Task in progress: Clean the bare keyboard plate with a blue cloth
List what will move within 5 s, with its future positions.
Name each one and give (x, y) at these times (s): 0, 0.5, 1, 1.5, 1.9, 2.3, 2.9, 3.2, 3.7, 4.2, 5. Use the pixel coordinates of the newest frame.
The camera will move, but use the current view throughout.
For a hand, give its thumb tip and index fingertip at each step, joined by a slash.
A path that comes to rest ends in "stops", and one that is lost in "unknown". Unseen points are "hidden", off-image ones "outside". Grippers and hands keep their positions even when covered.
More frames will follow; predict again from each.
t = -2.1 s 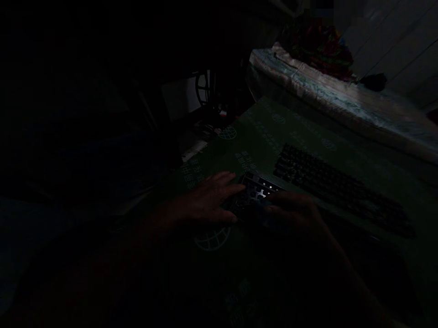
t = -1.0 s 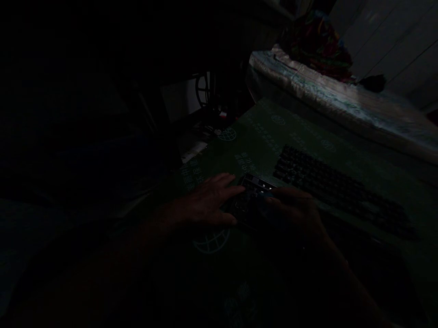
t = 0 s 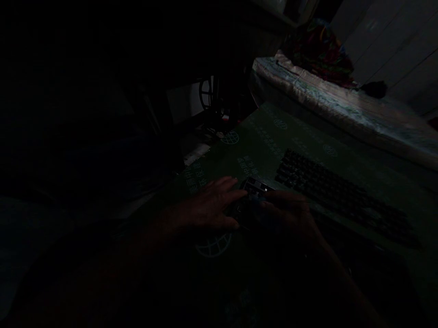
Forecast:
blue cloth: (264, 213) (270, 213) (270, 208) (272, 203) (270, 210) (279, 207) (274, 207) (273, 205) (278, 211) (281, 210) (282, 213)
left hand: (235, 227)/(246, 192) (235, 228)/(246, 193) (236, 228)/(245, 193) (236, 227)/(246, 193) (237, 226)/(247, 192) (235, 226)/(245, 193) (236, 224)/(246, 192) (240, 227)/(246, 192) (242, 226)/(246, 192) (246, 223)/(246, 193) (245, 223)/(247, 193)
right hand: (262, 204)/(262, 203) (266, 201)/(266, 202) (267, 195)/(268, 198) (270, 192)/(270, 193) (266, 196)/(265, 198) (276, 195)/(277, 195) (270, 194)/(271, 197) (271, 194)/(272, 195) (276, 197)/(277, 198) stops

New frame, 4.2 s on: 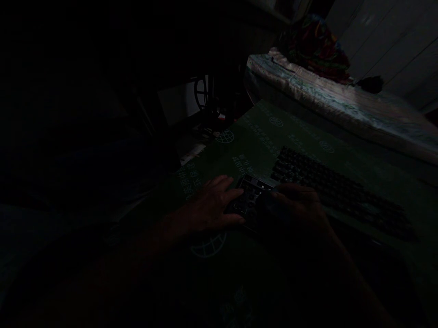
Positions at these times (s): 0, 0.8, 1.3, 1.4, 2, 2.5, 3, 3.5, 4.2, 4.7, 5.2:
blue cloth: (275, 208) (276, 211) (280, 217) (282, 215) (266, 209) (264, 216) (278, 224) (273, 221) (277, 227) (269, 229) (266, 233)
right hand: (270, 194)/(272, 195) (270, 197)/(271, 199) (271, 204)/(271, 205) (271, 202)/(271, 203) (265, 200)/(265, 199) (260, 205)/(260, 204) (269, 212)/(269, 210) (267, 210)/(266, 207) (264, 213)/(264, 212) (260, 219)/(262, 219) (254, 224)/(256, 224)

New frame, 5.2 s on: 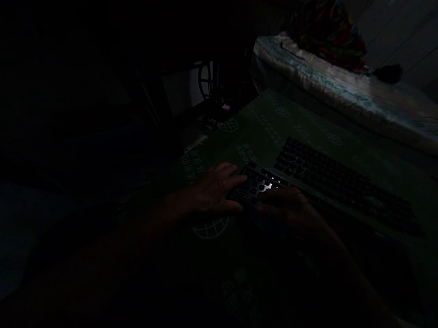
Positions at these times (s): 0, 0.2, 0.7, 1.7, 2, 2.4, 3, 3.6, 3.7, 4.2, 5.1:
blue cloth: (266, 218) (270, 218) (285, 214) (294, 212) (285, 213) (287, 214) (295, 201) (286, 203) (294, 208) (288, 198) (286, 195)
left hand: (239, 210)/(246, 178) (240, 211)/(246, 179) (248, 214)/(251, 176) (253, 217)/(258, 184) (254, 215)/(258, 183) (254, 215)/(258, 184) (253, 215)/(257, 184) (255, 211)/(257, 184) (255, 211)/(258, 184) (254, 210)/(257, 185) (252, 203)/(257, 189)
right hand: (255, 209)/(256, 210) (259, 211)/(260, 211) (276, 203)/(275, 202) (284, 201)/(282, 200) (275, 200)/(275, 202) (278, 201)/(277, 202) (284, 188)/(283, 189) (279, 191)/(279, 192) (284, 192)/(285, 194) (281, 186)/(282, 187) (283, 182)/(285, 184)

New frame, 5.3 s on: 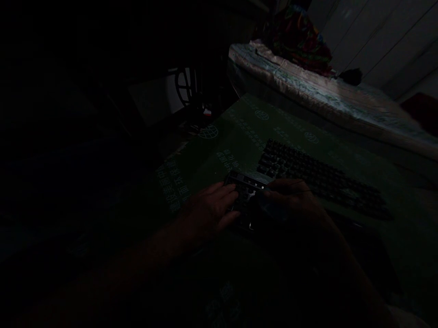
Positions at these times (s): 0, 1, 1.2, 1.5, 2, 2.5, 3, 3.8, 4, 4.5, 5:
blue cloth: (269, 206) (289, 201) (294, 210) (274, 203) (274, 200) (274, 203) (267, 200) (284, 202) (287, 208) (283, 203) (285, 207)
left hand: (237, 213)/(241, 196) (228, 203)/(235, 189) (233, 221)/(240, 204) (249, 218)/(250, 190) (246, 213)/(249, 194) stops
right hand: (264, 193)/(266, 195) (281, 189)/(283, 187) (284, 197)/(285, 195) (265, 196)/(267, 197) (270, 190)/(270, 191) (268, 192)/(268, 194) (265, 189)/(264, 191) (279, 193)/(279, 192) (277, 195)/(278, 196) stops

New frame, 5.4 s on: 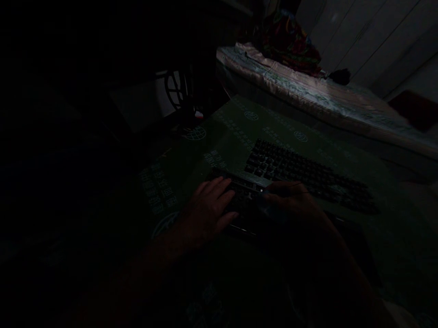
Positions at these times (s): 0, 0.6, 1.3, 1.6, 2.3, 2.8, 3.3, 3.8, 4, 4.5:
blue cloth: (270, 207) (268, 213) (263, 206) (261, 210) (254, 214) (257, 221) (252, 219) (265, 222) (276, 215) (253, 233)
right hand: (260, 196)/(262, 197) (256, 203)/(258, 203) (255, 195)/(259, 196) (253, 201)/(258, 203) (247, 204)/(247, 205) (251, 215)/(249, 215) (245, 212)/(243, 210) (255, 213)/(256, 211) (264, 206)/(265, 203) (244, 227)/(243, 225)

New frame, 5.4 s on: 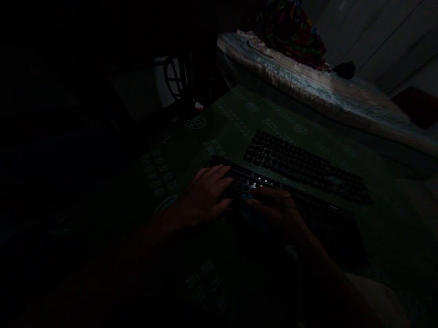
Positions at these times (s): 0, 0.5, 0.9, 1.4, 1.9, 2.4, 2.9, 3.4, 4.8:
blue cloth: (252, 210) (270, 216) (270, 216) (266, 212) (250, 216) (263, 213) (262, 218) (264, 222) (283, 207)
right hand: (247, 203)/(246, 200) (259, 204)/(258, 203) (262, 207)/(261, 205) (256, 202)/(257, 201) (246, 209)/(243, 212) (256, 202)/(257, 204) (255, 208)/(256, 208) (262, 212)/(262, 211) (271, 195)/(272, 194)

